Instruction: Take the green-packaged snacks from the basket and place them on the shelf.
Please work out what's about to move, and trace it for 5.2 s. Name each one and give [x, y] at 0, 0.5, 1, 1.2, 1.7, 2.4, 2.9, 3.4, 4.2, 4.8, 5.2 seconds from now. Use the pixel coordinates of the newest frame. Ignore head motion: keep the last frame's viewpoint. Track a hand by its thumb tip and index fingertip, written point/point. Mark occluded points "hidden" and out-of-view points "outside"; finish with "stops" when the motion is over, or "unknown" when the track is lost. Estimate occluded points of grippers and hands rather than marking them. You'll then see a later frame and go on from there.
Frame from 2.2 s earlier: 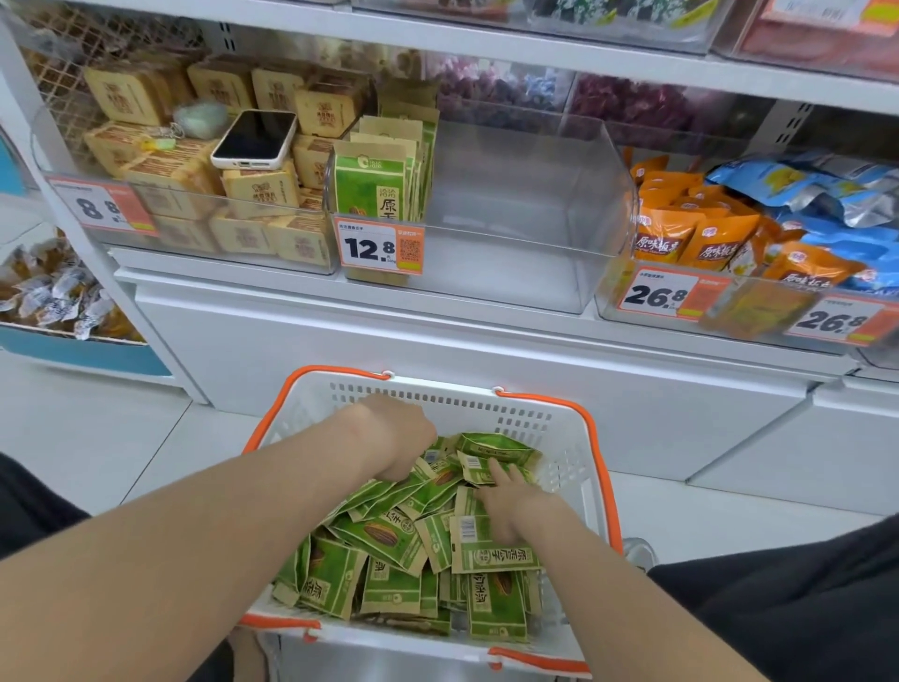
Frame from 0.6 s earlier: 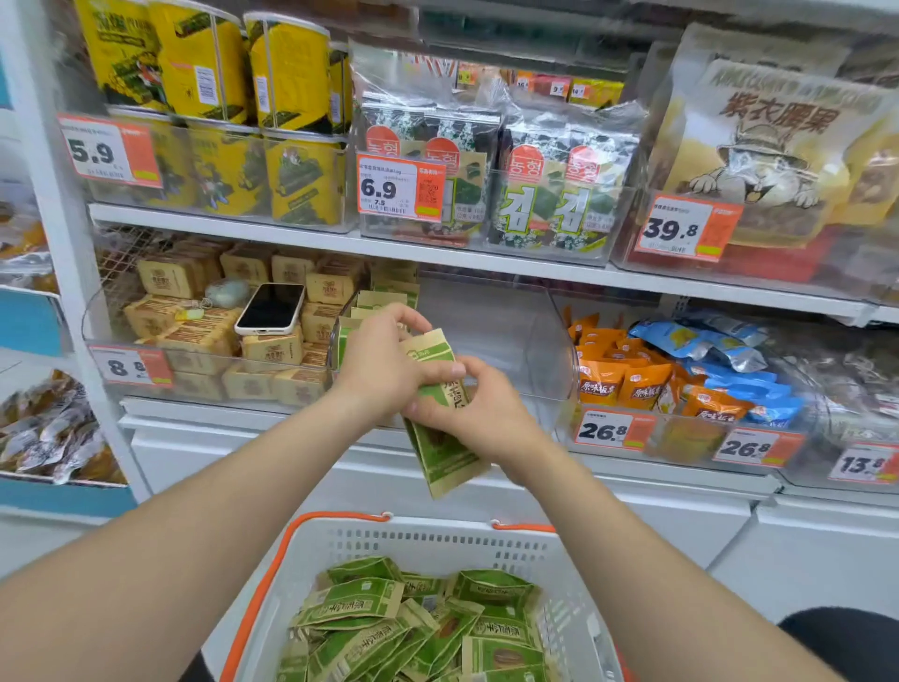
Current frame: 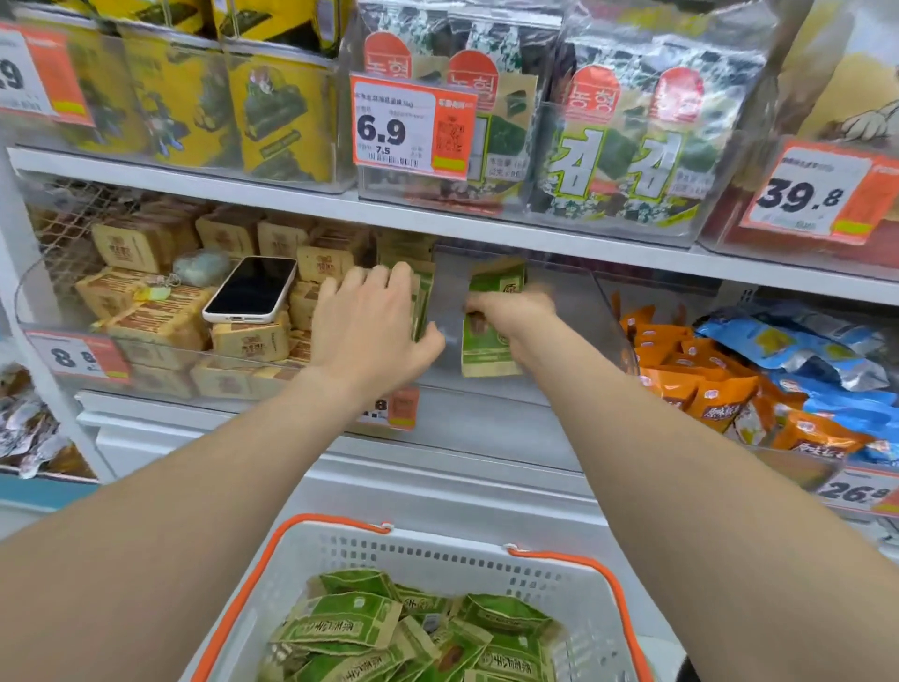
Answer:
green sunflower seed packet: [493, 318] [455, 290] [455, 291] [456, 283] [461, 281] [460, 280] [459, 279] [456, 285] stops
left hand: [433, 324]/[399, 302] [424, 323]/[404, 311] [424, 322]/[404, 307] [424, 322]/[402, 302] [430, 321]/[397, 296] [417, 366]/[355, 283] [424, 362]/[368, 280] [422, 364]/[371, 285] [430, 371]/[356, 262] [395, 378]/[379, 278] [408, 433]/[397, 419]
right hand: [459, 304]/[483, 309] [459, 300]/[467, 300] [446, 309]/[458, 294] [451, 313]/[450, 295] [450, 308]/[456, 305] [444, 285]/[443, 313] [454, 309]/[442, 289] [464, 301]/[455, 276] [430, 294]/[392, 315] [446, 338]/[436, 354] [445, 380]/[449, 381]

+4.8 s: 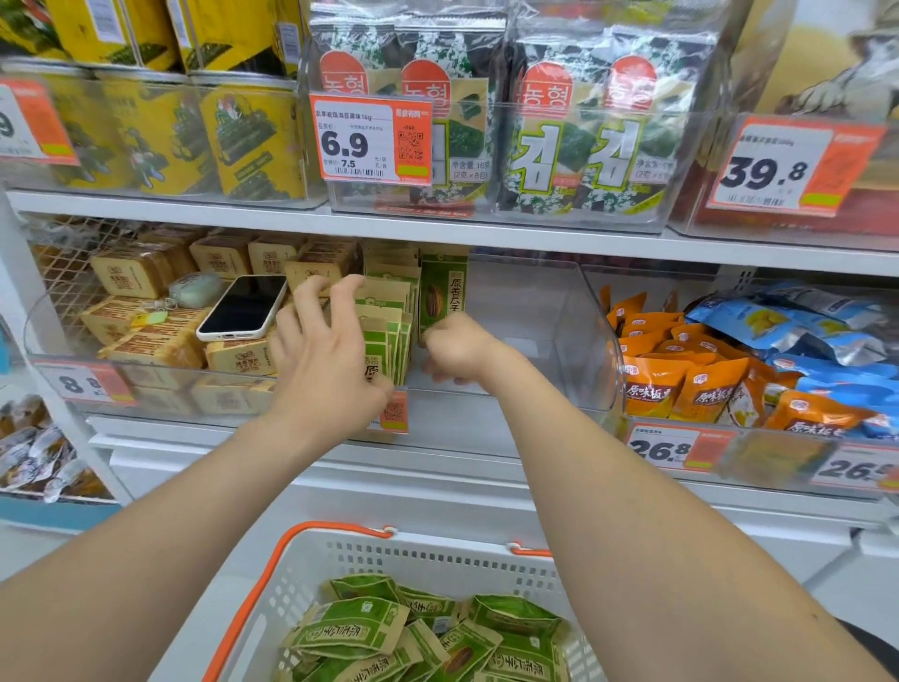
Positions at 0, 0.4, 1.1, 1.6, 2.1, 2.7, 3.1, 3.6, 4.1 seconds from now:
green sunflower seed packet: hidden hidden hidden hidden [428, 585] [435, 437] [452, 381] [472, 310] [444, 294]
left hand: [382, 383]/[358, 286] [396, 437]/[383, 423] [340, 677]/[409, 658] [389, 607]/[406, 606] [402, 504]/[400, 492] [422, 388]/[405, 375] [445, 342]/[432, 329] [408, 352]/[388, 311] [401, 346]/[376, 299]
right hand: [434, 341]/[426, 357] [423, 382]/[431, 382] [513, 635]/[506, 635] [485, 613]/[465, 611] [456, 544]/[458, 533] [468, 424]/[467, 411] [474, 356]/[471, 352] [491, 302]/[505, 303] [455, 290]/[468, 286]

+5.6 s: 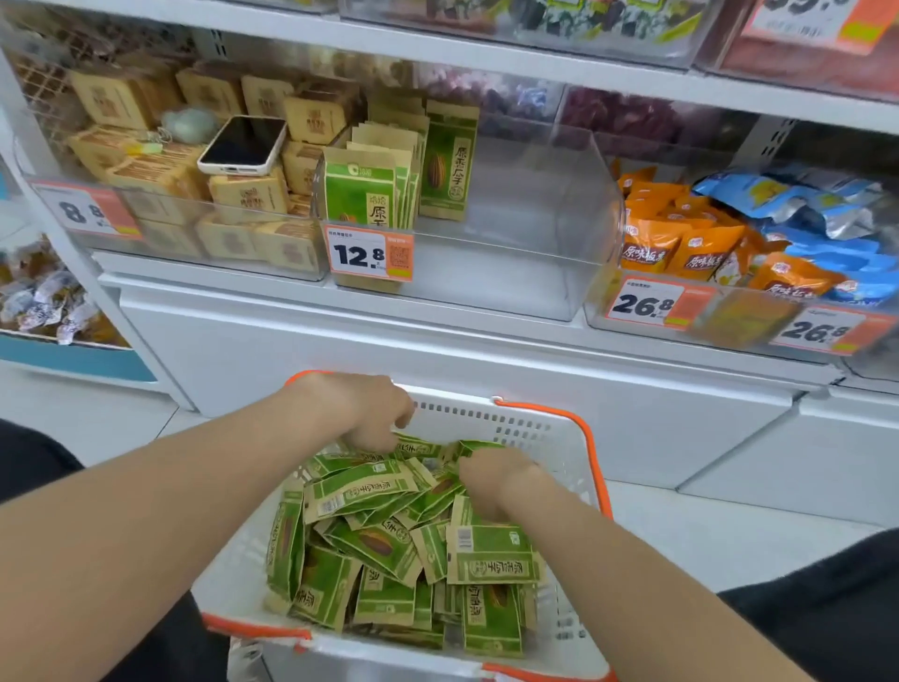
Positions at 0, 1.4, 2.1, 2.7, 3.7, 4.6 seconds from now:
green sunflower seed packet: [361, 488] [408, 390] [451, 265] [493, 159] [453, 171] [449, 164]
left hand: [390, 436]/[400, 420] [433, 398]/[407, 386] [413, 180]/[418, 255] [421, 209]/[394, 169] [413, 205]/[396, 160] [399, 408]/[394, 402]
right hand: [487, 485]/[472, 471] [420, 348]/[430, 355] [458, 218]/[459, 247] [486, 139]/[503, 153] [458, 180]/[510, 162] [445, 412]/[443, 412]

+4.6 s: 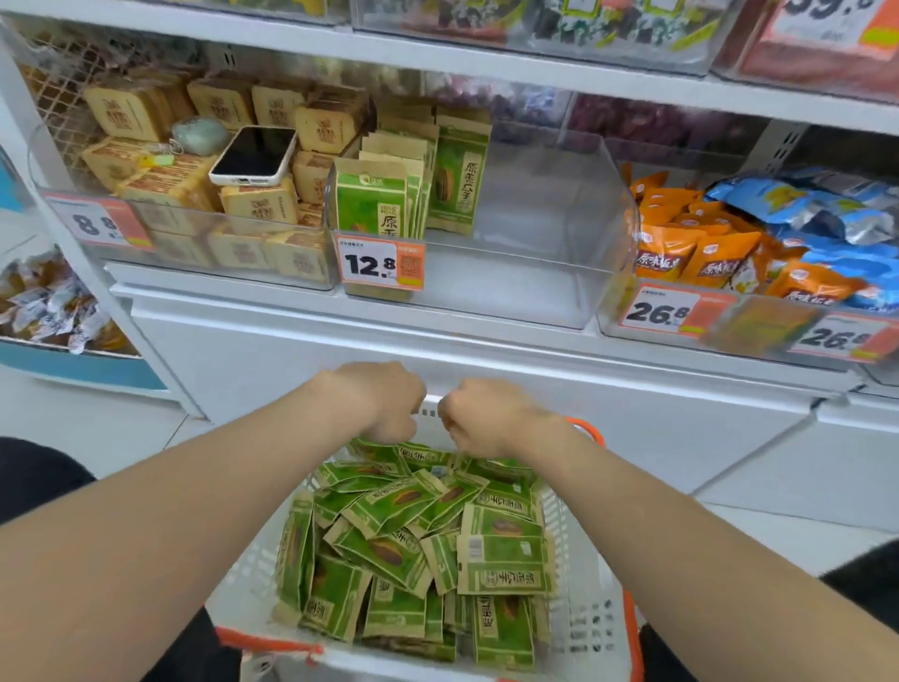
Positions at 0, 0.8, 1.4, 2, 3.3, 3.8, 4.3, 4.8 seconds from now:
green sunflower seed packet: [393, 503] [393, 503] [404, 527] [434, 400] [488, 167] [492, 195] [469, 187] [454, 184]
left hand: [411, 419]/[406, 412] [348, 470]/[358, 476] [350, 476]/[369, 481] [397, 338]/[384, 370] [502, 182]/[452, 197] [436, 185]/[435, 158] [420, 202]/[399, 155] [436, 205]/[399, 157]
right hand: [457, 423]/[455, 422] [423, 563]/[369, 507] [431, 556]/[396, 493] [434, 365]/[423, 381] [514, 137]/[480, 152] [483, 160]/[505, 163] [482, 177]/[487, 157] [471, 170]/[489, 172]

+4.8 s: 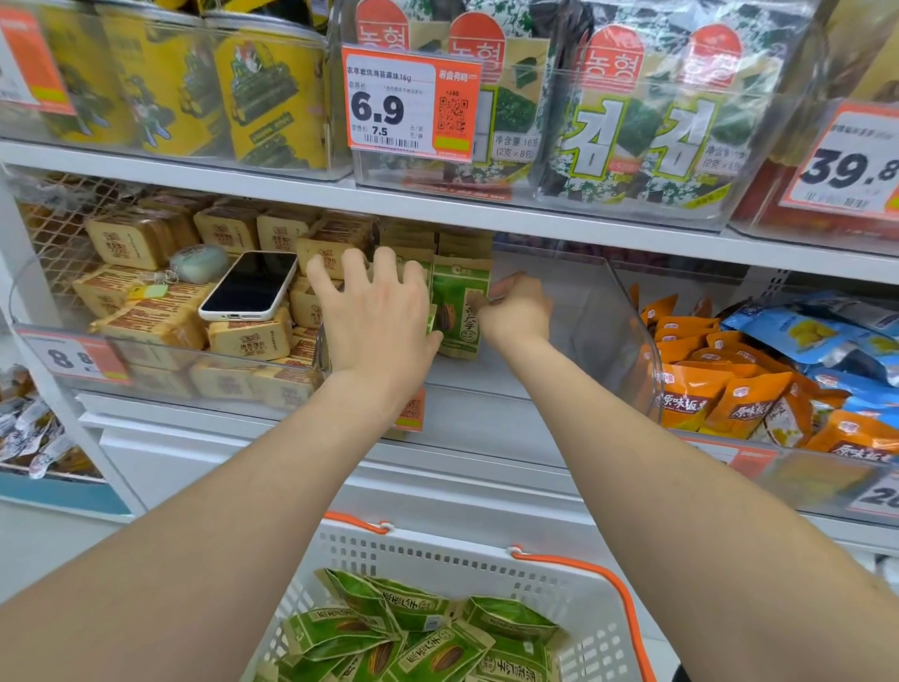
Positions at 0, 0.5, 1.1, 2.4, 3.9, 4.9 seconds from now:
left hand: [439, 338]/[401, 292] [413, 323]/[401, 297] [447, 329]/[440, 298] outside outside [519, 548]/[509, 514]
right hand: [475, 293]/[494, 294] [476, 312]/[482, 315] [511, 321]/[508, 316] outside outside/[559, 677] [508, 556]/[580, 548]

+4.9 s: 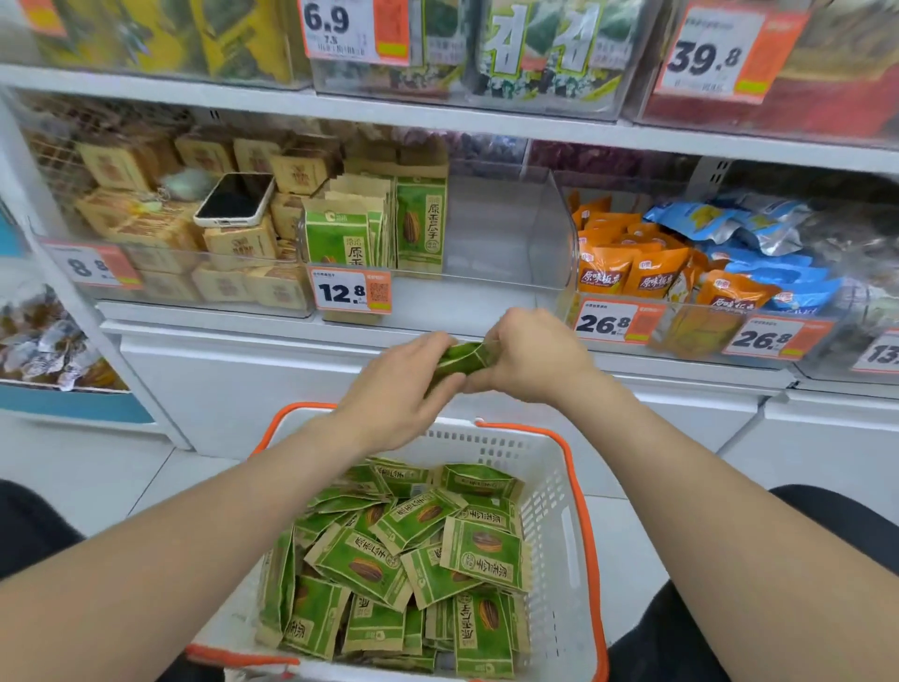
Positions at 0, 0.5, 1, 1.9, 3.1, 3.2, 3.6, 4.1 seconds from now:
green sunflower seed packet: [464, 359] [437, 255] [450, 219] [426, 227] [422, 213] stops
green sunflower seed packet: hidden hidden hidden hidden [382, 526] [381, 527] [400, 482] [412, 435]
left hand: [463, 375]/[456, 357] [432, 216]/[427, 227] [387, 228]/[362, 190] [397, 230]/[377, 190] unknown
right hand: [456, 384]/[508, 373] [454, 227]/[450, 234] [454, 198]/[467, 191] [434, 239]/[425, 240] [402, 493]/[399, 502] [404, 493]/[401, 502] [433, 514]/[439, 501] [430, 408]/[430, 383]

